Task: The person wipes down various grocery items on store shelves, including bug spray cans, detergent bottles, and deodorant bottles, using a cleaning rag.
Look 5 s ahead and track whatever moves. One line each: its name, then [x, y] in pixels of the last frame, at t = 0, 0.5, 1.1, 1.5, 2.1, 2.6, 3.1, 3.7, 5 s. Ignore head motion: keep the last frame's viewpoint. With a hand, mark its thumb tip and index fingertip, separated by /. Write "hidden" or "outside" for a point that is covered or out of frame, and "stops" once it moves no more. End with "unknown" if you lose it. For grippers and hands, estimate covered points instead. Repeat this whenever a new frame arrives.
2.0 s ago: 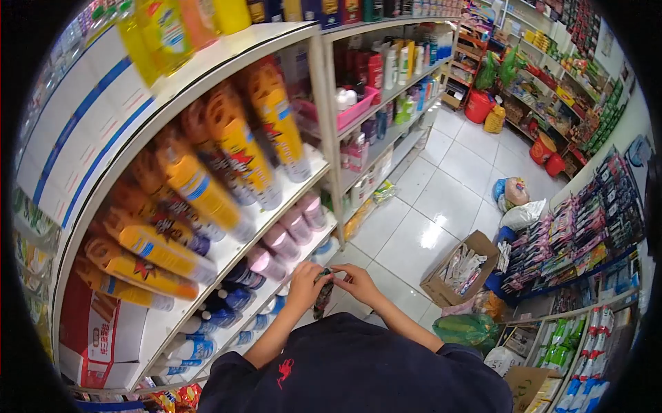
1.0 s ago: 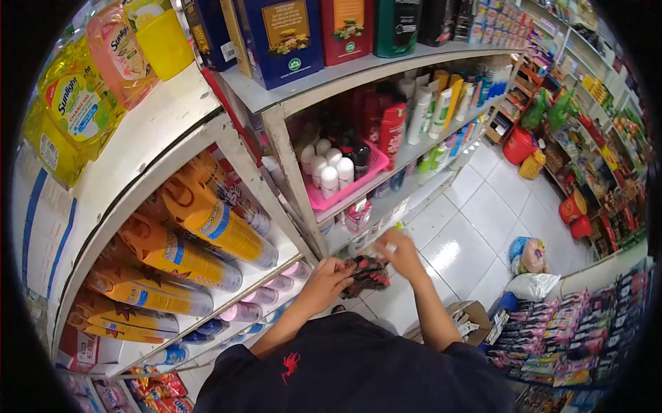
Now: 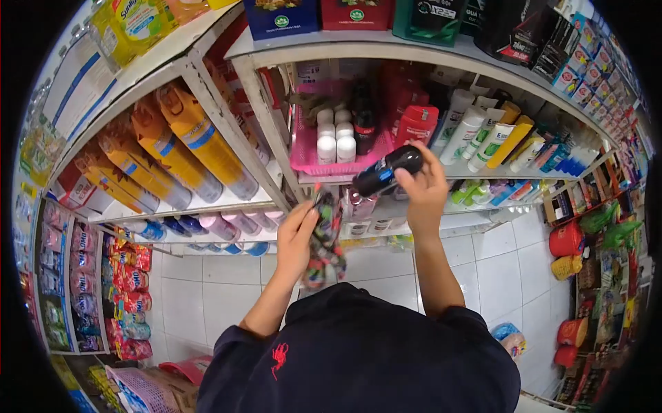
multicolored checkered cleaning rag: [325, 240] [378, 250] [405, 268] [390, 233] [417, 282] [412, 279] [416, 279] [408, 211] [326, 253]
black deodorant bottle: [388, 171] [407, 204] [410, 225] [404, 220] [428, 234] [430, 228] [438, 240] [413, 240] [369, 225]
left hand: [314, 214]/[318, 206] [384, 230]/[375, 196] [404, 253]/[401, 182] [404, 240]/[406, 205] [429, 272]/[436, 234] [435, 256]/[433, 229] [423, 237]/[420, 229] [414, 219]/[409, 207] [320, 202]/[317, 212]
right hand: [398, 168]/[418, 142] [414, 213]/[423, 187] [410, 248]/[422, 207] [407, 242]/[421, 205] [436, 258]/[438, 217] [431, 250]/[451, 213] [448, 276]/[426, 229] [413, 244]/[412, 219] [359, 242]/[364, 214]

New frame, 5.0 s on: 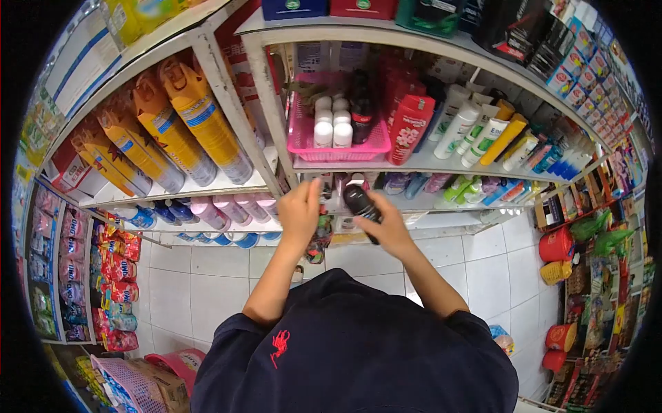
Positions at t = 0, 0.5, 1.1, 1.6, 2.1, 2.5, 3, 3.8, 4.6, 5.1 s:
multicolored checkered cleaning rag: [319, 235] [255, 243] [261, 237] [267, 228] [336, 197] [397, 244] [420, 239] [409, 265] [390, 256] [387, 254]
black deodorant bottle: [363, 211] [378, 128] [365, 128] stops
white roll-on deodorant: [342, 135] [342, 135] [342, 135] [348, 123] [331, 222] [376, 217] [402, 219] [408, 234] [399, 216] [404, 218]
left hand: [315, 184]/[311, 194] [241, 220]/[242, 216] [250, 228]/[249, 220] [258, 227]/[263, 224] [345, 240]/[332, 208] [396, 231]/[387, 217] [407, 227]/[407, 213] [417, 248]/[412, 224] [411, 226]/[405, 200] [410, 235]/[412, 204]
right hand: [352, 224]/[358, 198] [362, 132]/[377, 108] [344, 136]/[351, 113] [341, 126]/[353, 107] [330, 233]/[333, 203] [407, 232]/[411, 221] [430, 238]/[431, 212] [417, 215]/[416, 199] [424, 212]/[421, 195] [420, 205]/[404, 203]

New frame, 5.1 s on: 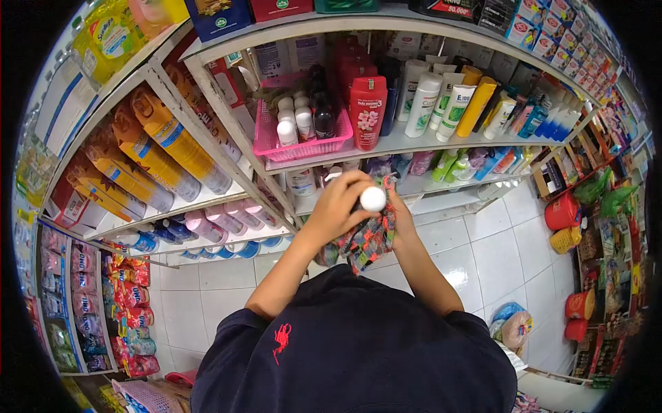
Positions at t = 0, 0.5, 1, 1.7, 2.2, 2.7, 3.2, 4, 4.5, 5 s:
multicolored checkered cleaning rag: [362, 240] [364, 241] [377, 235] [268, 231] [252, 246] [276, 207] [368, 232] [396, 247] [376, 245] [368, 262]
white roll-on deodorant: [372, 200] [295, 128] [306, 134] stops
white roll-on deodorant: [287, 133] [287, 133] [287, 133] [287, 133] [284, 133] [305, 167] [383, 209] [423, 208] [398, 210] [388, 218]
left hand: [377, 217]/[371, 184] [304, 137]/[286, 119] [307, 138]/[295, 130] [267, 225]/[263, 227] [247, 234]/[245, 246] [252, 191]/[266, 181] [360, 203]/[364, 191] [388, 217]/[397, 196] [390, 234]/[392, 205] [388, 249]/[393, 221]
right hand: [388, 186]/[372, 186] [377, 206]/[374, 200] [383, 213]/[381, 205] [286, 166]/[293, 146] [275, 137]/[281, 122] [302, 175]/[314, 141] [376, 225]/[399, 202] [425, 219]/[444, 191] [397, 226]/[410, 193] [389, 234]/[393, 204]

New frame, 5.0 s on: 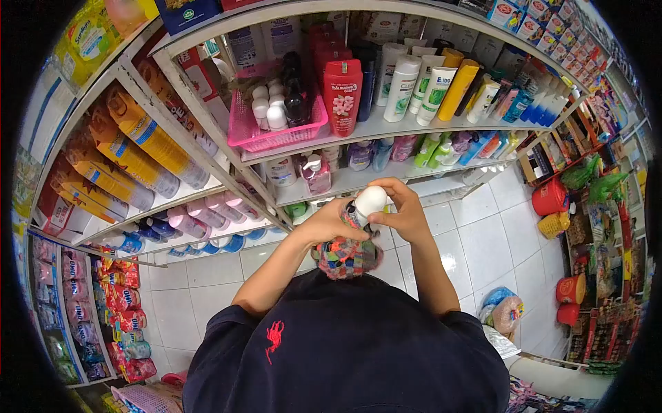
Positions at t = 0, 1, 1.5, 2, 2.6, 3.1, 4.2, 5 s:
multicolored checkered cleaning rag: [346, 251] [356, 213] [335, 211] [299, 227] [267, 231] [194, 230] [217, 225] [271, 216]
white roll-on deodorant: [367, 204] [336, 190] [325, 184] [325, 207] [306, 216] [260, 109] [257, 125] [257, 125]
white Clear shampoo bottle: [401, 89] [401, 89] [401, 89] [401, 89] [401, 89] [401, 89] [401, 89] [397, 141]
left hand: [367, 237]/[372, 208] [360, 209]/[346, 166] [333, 184]/[318, 156] [324, 185]/[326, 176] [284, 204]/[285, 188] [194, 208]/[191, 209] [207, 206]/[207, 198] [255, 202]/[262, 196]
right hand: [367, 221]/[370, 189] [361, 200]/[357, 195] [338, 203]/[347, 189] [327, 225]/[332, 212] [298, 241]/[288, 212] [247, 124]/[250, 95] [375, 79]/[386, 63] [384, 130]/[408, 110]

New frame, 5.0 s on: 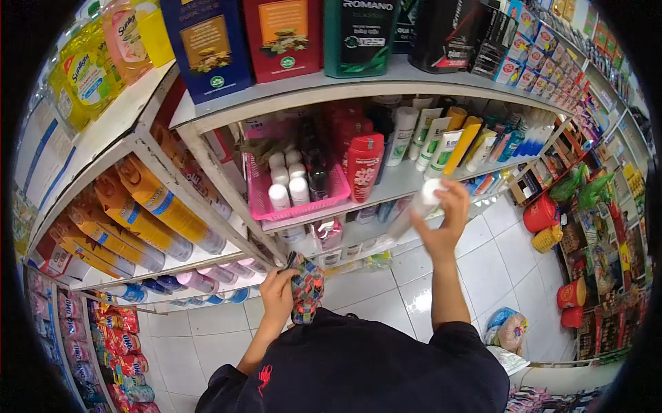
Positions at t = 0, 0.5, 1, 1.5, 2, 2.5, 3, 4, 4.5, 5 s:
multicolored checkered cleaning rag: [305, 288] [388, 280] [408, 275] [415, 266] [408, 268] [378, 268] [366, 300] [375, 290] [373, 301] [419, 267]
white Clear shampoo bottle: [416, 210] [365, 256] [364, 252] [377, 273] [380, 281] [385, 267] [357, 242] [379, 249] [388, 243] [410, 218]
left hand: [288, 275]/[294, 269] [377, 284]/[367, 257] [381, 283]/[383, 256] [392, 302]/[391, 265] [393, 310]/[393, 274] [396, 297]/[388, 276] [356, 274]/[353, 247] [399, 251]/[391, 233] [408, 259]/[407, 216] [432, 233]/[422, 204]
right hand: [413, 211]/[436, 194] [392, 270]/[404, 244] [418, 268]/[418, 255] [421, 263]/[421, 245] [400, 261]/[408, 254] [429, 244]/[402, 236] [363, 280]/[364, 258] [382, 293]/[380, 262] [411, 250]/[384, 256] [428, 247]/[424, 242]

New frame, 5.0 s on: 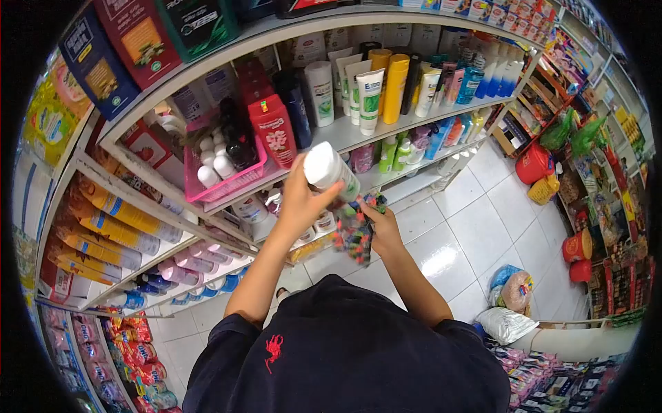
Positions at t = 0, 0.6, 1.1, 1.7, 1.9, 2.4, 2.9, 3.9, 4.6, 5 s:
multicolored checkered cleaning rag: [356, 227] [390, 232] [398, 230] [362, 147] [362, 144] [365, 146] [412, 162] [541, 194] [599, 183] [615, 215]
white Clear shampoo bottle: [332, 173] [324, 117] [328, 116] [327, 115] [327, 115] [327, 115] [327, 115] hidden hidden hidden
left hand: [340, 184]/[321, 153] [328, 115]/[324, 82] [338, 122]/[335, 96] [320, 188]/[321, 155] [320, 188]/[321, 156] [321, 185]/[321, 156] [336, 197]/[330, 168] [534, 188]/[541, 183] [601, 161]/[603, 164] [617, 199]/[616, 199]
right hand: [362, 203]/[358, 198] [399, 213]/[395, 207] [402, 213]/[395, 211] [361, 154]/[363, 144] [362, 151]/[365, 140] [366, 147]/[368, 140] [410, 147]/[413, 136] [541, 202]/[548, 205] [594, 206]/[595, 206] [616, 228]/[618, 229]

